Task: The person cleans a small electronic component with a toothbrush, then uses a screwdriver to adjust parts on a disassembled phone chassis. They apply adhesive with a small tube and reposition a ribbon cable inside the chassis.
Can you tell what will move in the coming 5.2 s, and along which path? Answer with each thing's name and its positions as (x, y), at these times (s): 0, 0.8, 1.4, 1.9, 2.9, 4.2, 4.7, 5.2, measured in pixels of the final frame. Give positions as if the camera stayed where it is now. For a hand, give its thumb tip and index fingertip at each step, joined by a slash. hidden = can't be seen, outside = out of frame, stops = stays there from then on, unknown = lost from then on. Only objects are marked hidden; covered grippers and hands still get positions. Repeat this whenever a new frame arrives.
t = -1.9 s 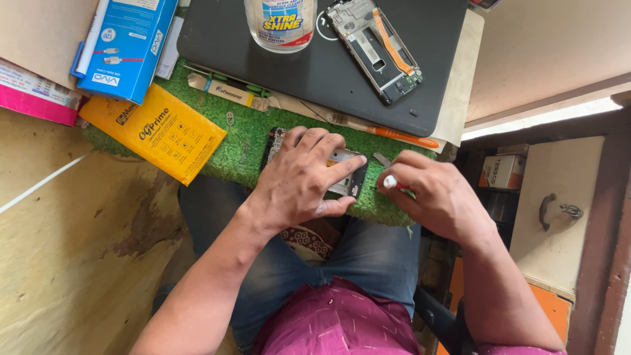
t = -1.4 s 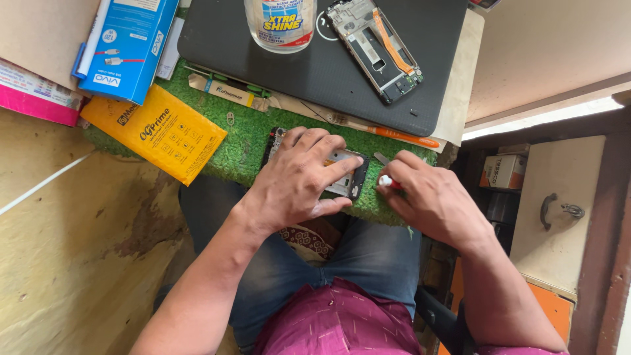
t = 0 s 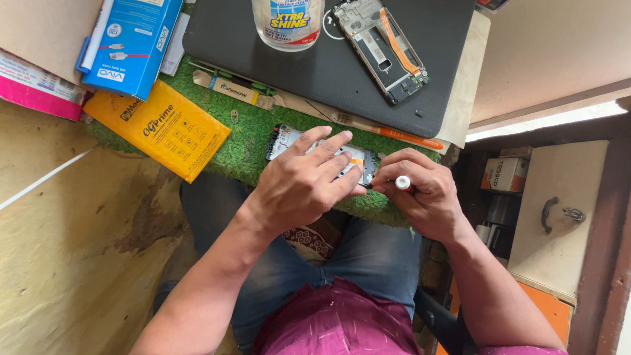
red screwdriver with white cap: (402, 183) (414, 176) (439, 180) (432, 209) (403, 188) (409, 181) (410, 188) (410, 196)
left hand: (361, 190)/(355, 166) (363, 194)/(356, 165) (359, 199)/(361, 170) (382, 194)/(384, 193) (352, 191)/(363, 168) (355, 185)/(358, 162) (357, 185)/(360, 163) (360, 182)/(360, 164)
right hand: (380, 187)/(377, 178) (394, 181)/(398, 179) (399, 182)/(403, 179) (387, 193)/(394, 188) (392, 184)/(382, 174) (384, 182)/(380, 177) (387, 181)/(379, 177) (383, 181)/(376, 172)

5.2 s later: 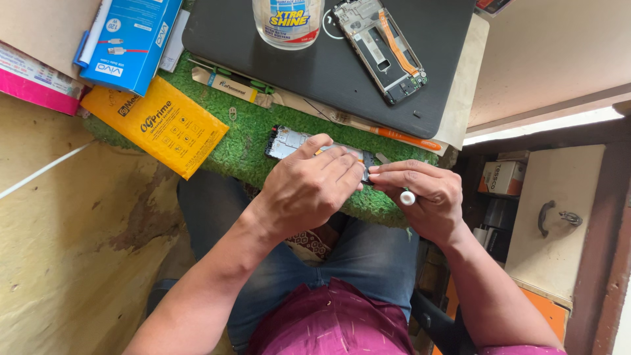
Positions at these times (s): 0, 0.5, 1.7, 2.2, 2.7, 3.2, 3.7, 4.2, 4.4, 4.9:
red screwdriver with white cap: (407, 197) (408, 201) (417, 158) (419, 161) (416, 159) (414, 159) (401, 158) (394, 155) stops
left hand: (358, 182)/(358, 164) (358, 182)/(358, 163) (366, 190)/(354, 165) stops
right hand: (380, 182)/(373, 173) (375, 185)/(374, 176) (411, 178)/(418, 123) (417, 169)/(453, 135) (413, 165)/(446, 125) (410, 165)/(443, 123) (410, 161)/(426, 118) (400, 158)/(400, 126) (384, 161)/(395, 127) (398, 164)/(397, 139)

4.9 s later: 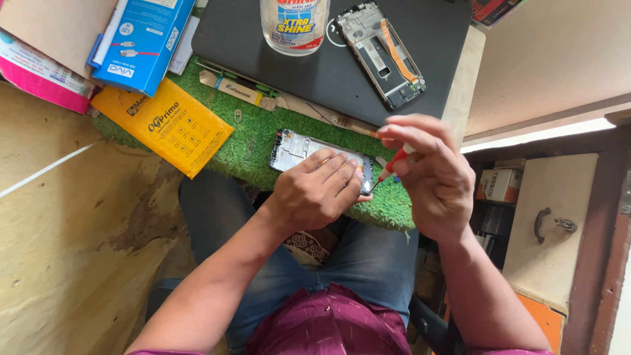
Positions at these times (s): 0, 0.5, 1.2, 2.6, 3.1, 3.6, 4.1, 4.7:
red screwdriver with white cap: (395, 162) (390, 169) (458, 138) (412, 115) (420, 168) (403, 177) (413, 192) (422, 188)
phone chassis with silver plate and black edges: (321, 162) (321, 162) (321, 162) (324, 167) (325, 175) (324, 180) (338, 196) (343, 201)
left hand: (365, 195)/(355, 173) (365, 196)/(355, 175) (368, 197)/(356, 175) (351, 211)/(354, 153) (351, 209)/(367, 157) (361, 183)/(358, 152) (366, 190)/(362, 177) (370, 196)/(366, 186)
right hand: (398, 168)/(397, 143) (396, 174)/(394, 149) (455, 138)/(489, 97) (408, 107)/(407, 103) (387, 160)/(388, 158) (377, 167)/(385, 162) (379, 179)/(384, 177) (381, 182)/(384, 181)

